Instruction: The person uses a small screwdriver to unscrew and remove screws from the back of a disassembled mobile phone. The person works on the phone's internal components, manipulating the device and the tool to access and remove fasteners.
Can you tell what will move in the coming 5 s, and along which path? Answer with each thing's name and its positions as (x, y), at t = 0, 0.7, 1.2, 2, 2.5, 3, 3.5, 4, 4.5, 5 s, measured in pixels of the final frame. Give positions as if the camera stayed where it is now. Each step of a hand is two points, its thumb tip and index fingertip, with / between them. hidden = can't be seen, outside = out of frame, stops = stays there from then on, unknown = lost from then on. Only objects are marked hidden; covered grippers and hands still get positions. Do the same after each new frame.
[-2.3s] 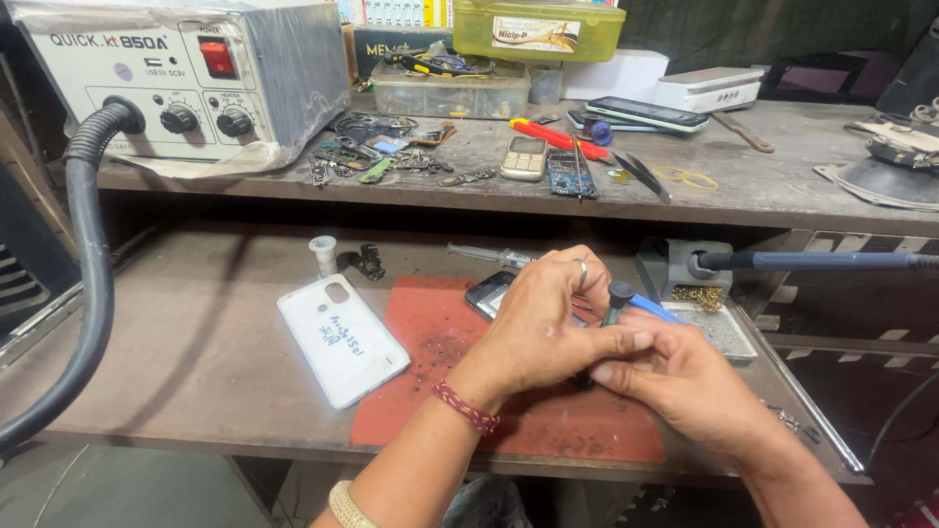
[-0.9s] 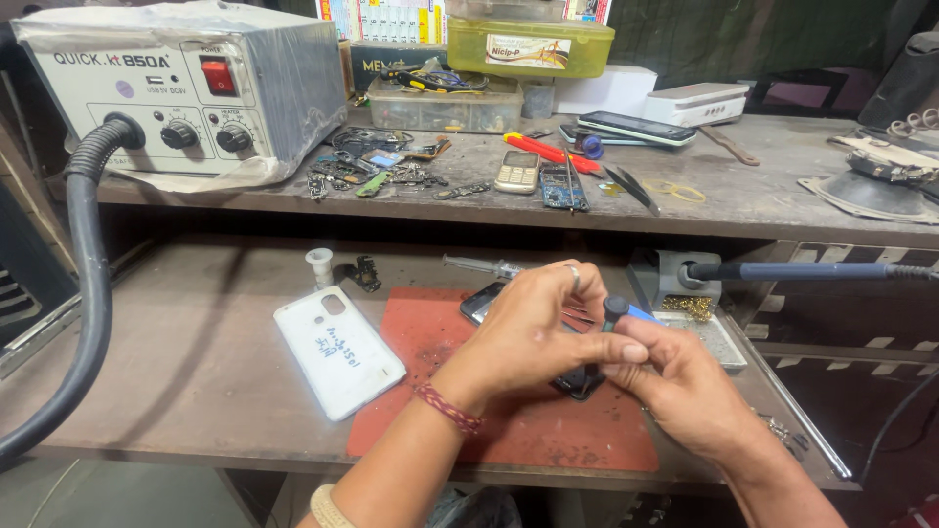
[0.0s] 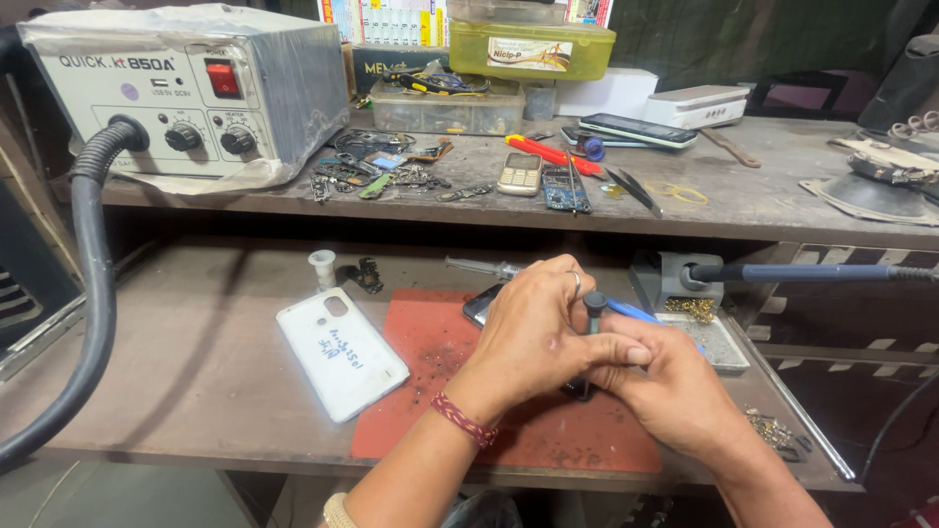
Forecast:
small teal screwdriver with black cap: (593, 326) (606, 327) (611, 337) (605, 324) (596, 331) (598, 325) (601, 328) (585, 326) (595, 327) (609, 327)
left hand: (644, 361)/(560, 330) (616, 345)/(578, 320) (610, 322)/(623, 316) (624, 335)/(588, 315) (612, 344)/(593, 322) (626, 351)/(570, 327) (608, 348)/(591, 318) (615, 337)/(580, 315) (609, 352)/(593, 327) (633, 359)/(575, 330)
right hand: (583, 373)/(601, 376) (595, 381)/(587, 370) (599, 371)/(585, 362) (589, 374)/(586, 364) (597, 367)/(577, 341) (582, 376)/(586, 368) (599, 366)/(575, 340) (589, 372)/(574, 365) (599, 360)/(579, 363) (590, 376)/(592, 374)

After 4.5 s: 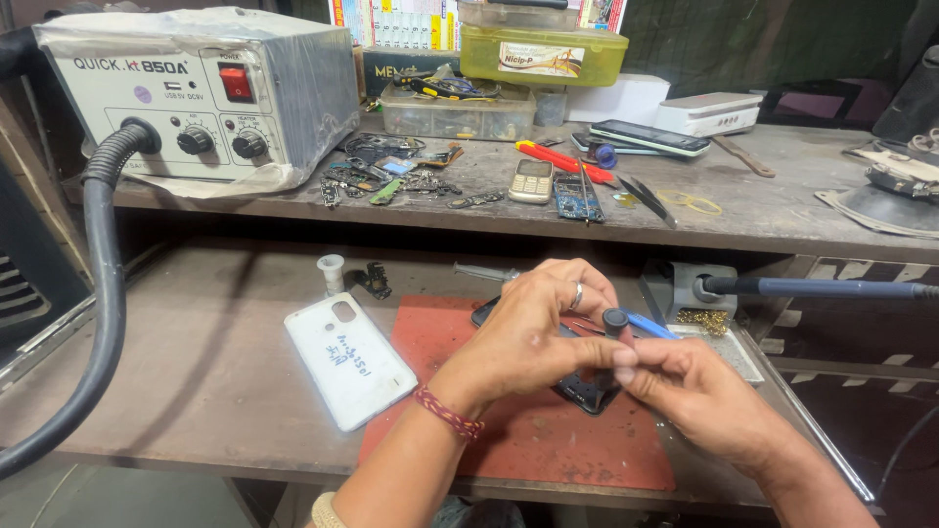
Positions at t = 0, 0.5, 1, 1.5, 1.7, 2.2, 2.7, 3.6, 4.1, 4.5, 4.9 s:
left hand: (627, 365)/(611, 340) (652, 374)/(591, 342) (632, 370)/(607, 344) (656, 382)/(586, 345) (625, 359)/(638, 339) (643, 370)/(605, 335) (674, 375)/(591, 347) (650, 363)/(610, 319) (629, 338)/(646, 316) (636, 351)/(614, 318) (633, 334)/(596, 313)
right hand: (615, 372)/(593, 373) (604, 387)/(606, 385) (617, 387)/(611, 392) (603, 384)/(634, 391) (603, 379)/(587, 355) (629, 384)/(610, 365) (612, 387)/(643, 392) (608, 384)/(610, 372) (622, 373)/(599, 357) (618, 372)/(593, 350) (600, 376)/(589, 366)

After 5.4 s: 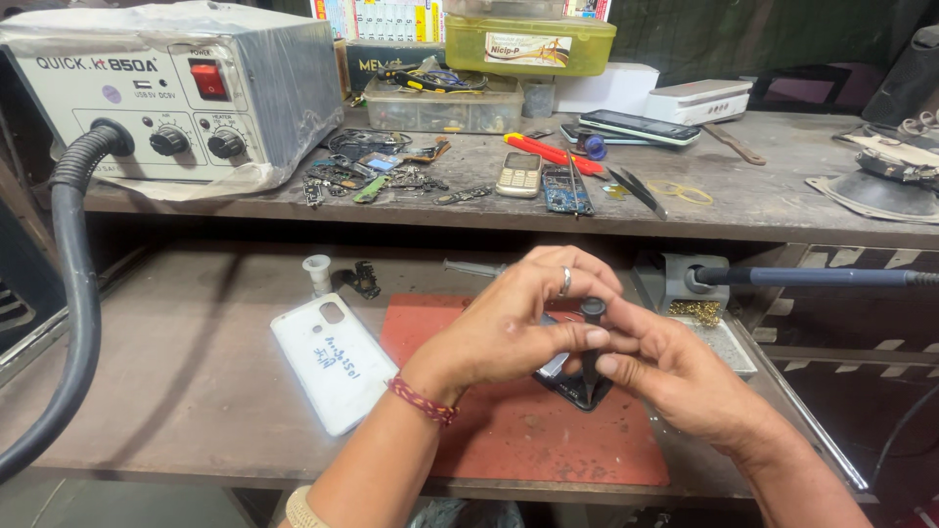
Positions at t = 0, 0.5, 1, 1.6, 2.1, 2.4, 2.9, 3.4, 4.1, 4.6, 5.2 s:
small teal screwdriver with black cap: (590, 346) (611, 339) hidden (632, 343) (606, 345) (606, 360) stops
black smartphone without back cover: (549, 361) (549, 361) (549, 361) (556, 359) (560, 360) (556, 357) (538, 347) (538, 359) (550, 340) (536, 333) (538, 339)
dark metal tweezers: hidden hidden hidden (601, 323) (601, 323) (601, 323) (601, 323) (601, 323) (617, 325) (627, 326) (649, 296)
left hand: (606, 342)/(613, 310) (642, 350)/(582, 313) (620, 337)/(620, 310) (561, 368)/(587, 321) (544, 381)/(592, 335) (541, 385)/(586, 329) (535, 347)/(571, 319) (539, 355)/(560, 348) (575, 333)/(588, 309) (565, 325)/(580, 301) (572, 343)/(583, 300)
right hand: (598, 361)/(572, 312) (584, 371)/(584, 359) (602, 357)/(581, 311) (621, 328)/(625, 303) (624, 355)/(621, 328) (630, 356)/(622, 337) (615, 354)/(622, 337) (607, 343)/(617, 330) (633, 344)/(637, 326) (629, 342)/(631, 316) (653, 304)/(642, 274)

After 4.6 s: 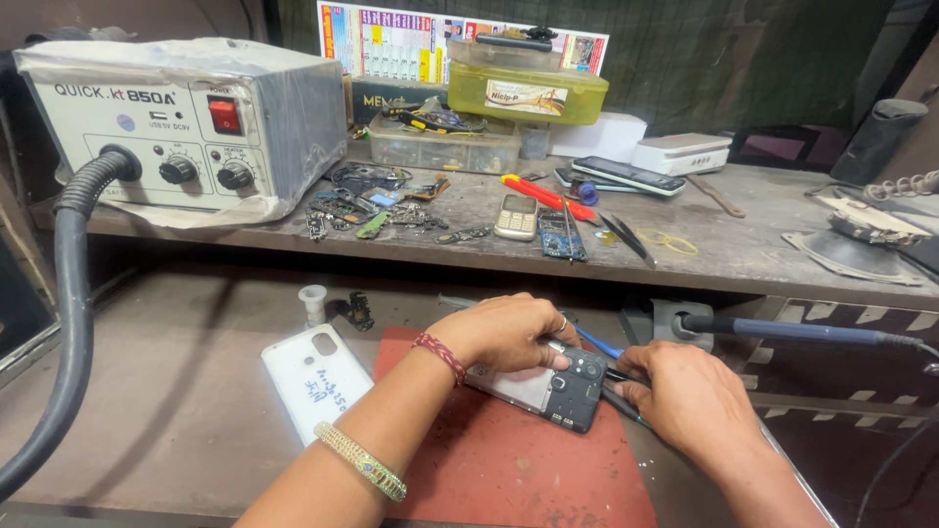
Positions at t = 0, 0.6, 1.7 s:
dark metal tweezers: (622, 375) (645, 348) (633, 361)
left hand: (562, 371)/(576, 348) (569, 390)/(579, 347) (561, 416)/(576, 357)
right hand: (622, 391)/(625, 364) (647, 355)/(636, 325) (617, 374)/(610, 364)

